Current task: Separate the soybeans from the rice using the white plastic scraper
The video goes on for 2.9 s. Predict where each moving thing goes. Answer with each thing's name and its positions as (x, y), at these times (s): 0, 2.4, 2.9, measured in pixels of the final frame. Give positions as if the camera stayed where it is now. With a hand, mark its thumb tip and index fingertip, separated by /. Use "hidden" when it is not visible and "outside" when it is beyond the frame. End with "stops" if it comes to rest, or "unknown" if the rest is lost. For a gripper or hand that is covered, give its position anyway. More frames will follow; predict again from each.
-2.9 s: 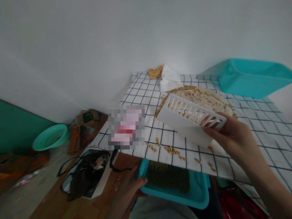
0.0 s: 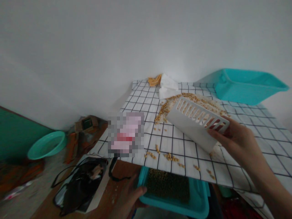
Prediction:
white slotted plastic scraper: (197, 123) (210, 134) (213, 121)
shallow teal tray of beans: (172, 191) (178, 194) (180, 195)
left hand: (147, 184)/(144, 171) (153, 182)/(151, 169) (156, 183)/(152, 169)
right hand: (209, 129)/(209, 120) (226, 142)/(226, 134) (228, 129)/(226, 121)

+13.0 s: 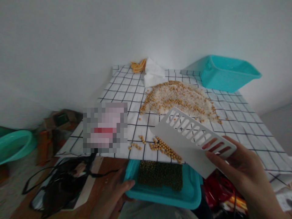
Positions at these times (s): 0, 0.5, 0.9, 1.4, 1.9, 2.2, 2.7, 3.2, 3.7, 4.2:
white slotted plastic scraper: (193, 141) (188, 141) (179, 140) (170, 141) (170, 149) (167, 142) (219, 137) (214, 124) (213, 126) (208, 132)
shallow teal tray of beans: hidden (155, 180) (150, 179) (148, 178) (149, 177) (150, 176) (161, 180) (169, 180) stops
small cluster of soybeans: (162, 148) (159, 150) (152, 150) (143, 152) (132, 160) hidden hidden hidden hidden hidden
right hand: (208, 153)/(203, 147) (203, 153)/(199, 150) (193, 150)/(190, 147) (185, 151)/(181, 148) (185, 157)/(183, 160) (183, 149)/(179, 152) (236, 144)/(230, 141) (230, 134)/(227, 129) (229, 136)/(226, 132) (223, 141)/(219, 136)

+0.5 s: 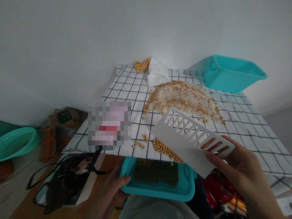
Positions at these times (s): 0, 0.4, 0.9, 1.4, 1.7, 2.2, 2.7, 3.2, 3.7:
white slotted plastic scraper: (192, 141) (183, 139) (174, 141) (174, 148) (171, 141) (223, 137) (218, 124) (217, 126) (212, 132)
shallow teal tray of beans: (158, 178) (153, 177) (151, 176) (152, 175) (152, 175) (163, 179) (171, 179) stops
small cluster of soybeans: (162, 149) (155, 148) (147, 151) (136, 158) hidden hidden hidden hidden hidden
left hand: (134, 173)/(133, 155) (128, 169)/(127, 155) (123, 172)/(124, 159) unknown
right hand: (207, 153)/(203, 150) (197, 150)/(194, 147) (190, 150)/(185, 148) (190, 157)/(187, 159) (187, 149)/(183, 151) (241, 145)/(235, 142) (234, 135)/(232, 130) (234, 137)/(231, 132) (228, 142)/(224, 136)

